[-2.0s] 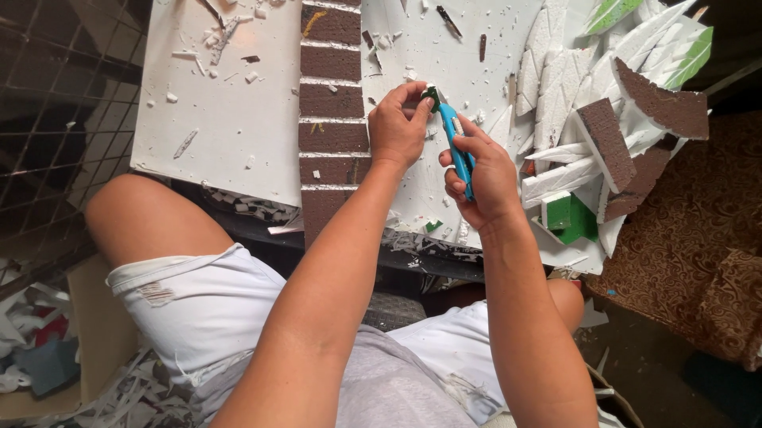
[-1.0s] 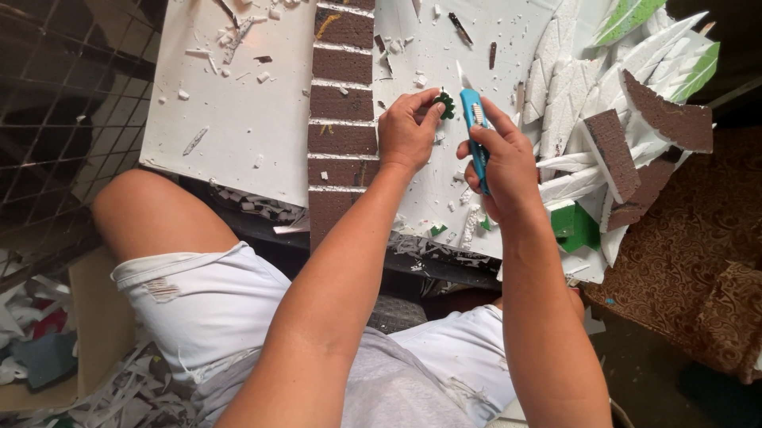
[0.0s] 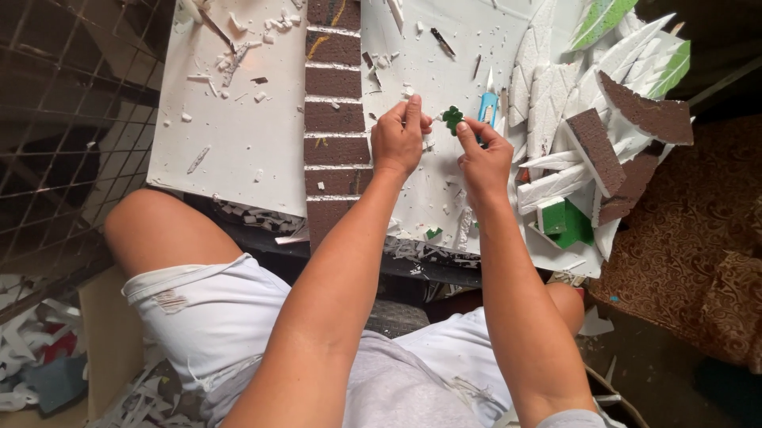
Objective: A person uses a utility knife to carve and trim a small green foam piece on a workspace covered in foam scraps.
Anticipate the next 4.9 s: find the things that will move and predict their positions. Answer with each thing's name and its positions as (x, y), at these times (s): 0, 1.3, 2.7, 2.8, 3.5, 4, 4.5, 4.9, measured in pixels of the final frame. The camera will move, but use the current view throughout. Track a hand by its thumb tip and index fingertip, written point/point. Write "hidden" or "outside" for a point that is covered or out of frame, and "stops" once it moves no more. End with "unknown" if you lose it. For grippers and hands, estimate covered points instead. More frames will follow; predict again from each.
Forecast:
small green foam piece: (452, 118) (435, 118) (434, 122) (435, 122) (432, 120) stops
blue utility knife: (488, 109) (460, 164) hidden hidden (457, 153) (459, 156) (463, 157) (453, 158)
left hand: (416, 94)/(431, 122) (431, 123)/(430, 109) (431, 122)/(431, 110) (431, 123)/(431, 110) (429, 119)/(430, 108) stops
right hand: (461, 124)/(459, 117) (458, 186)/(472, 152) (456, 181)/(444, 137) (457, 178)/(447, 136) (463, 177)/(465, 141) (465, 168)/(465, 136) (468, 168)/(473, 139) (459, 165)/(461, 140)

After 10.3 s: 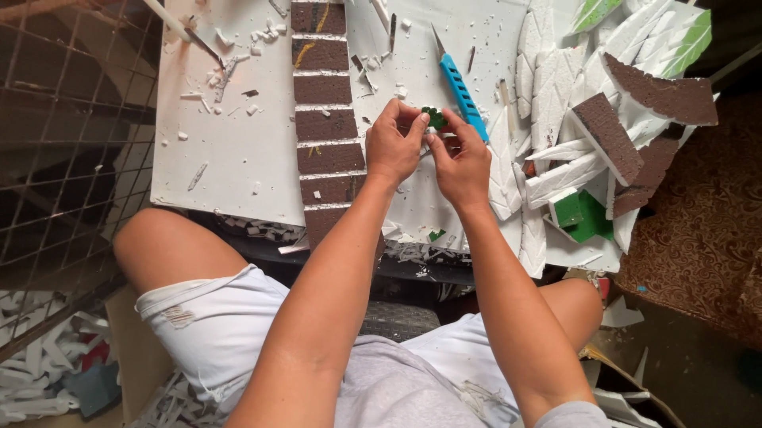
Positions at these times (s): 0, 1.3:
small green foam piece: (433, 118) outside
left hand: (425, 115)/(419, 116) outside
right hand: (430, 136)/(443, 108) (430, 130)/(428, 127)

